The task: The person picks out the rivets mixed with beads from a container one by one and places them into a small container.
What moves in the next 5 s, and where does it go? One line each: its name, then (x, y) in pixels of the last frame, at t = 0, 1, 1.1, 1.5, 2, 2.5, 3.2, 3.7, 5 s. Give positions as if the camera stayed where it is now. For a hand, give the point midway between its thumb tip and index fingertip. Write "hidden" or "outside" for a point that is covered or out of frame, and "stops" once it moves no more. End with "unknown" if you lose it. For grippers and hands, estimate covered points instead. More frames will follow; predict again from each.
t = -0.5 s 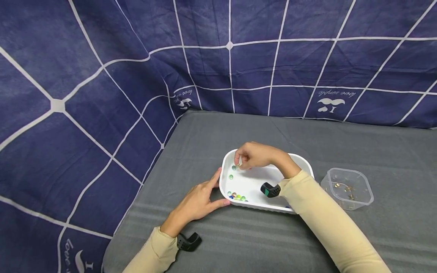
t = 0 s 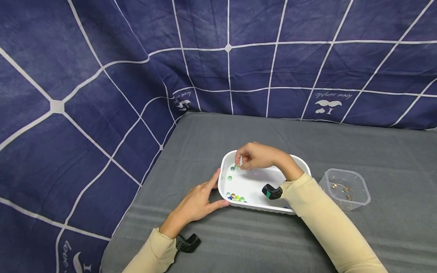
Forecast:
small gold metal rivet: (238, 167) (244, 164) (244, 163) (248, 162) (253, 161) (261, 160) (274, 160) (285, 161) (316, 160)
right hand: (238, 169) (243, 165) (243, 165) (247, 164) (253, 163) (260, 163) (273, 164) (285, 164) (317, 164)

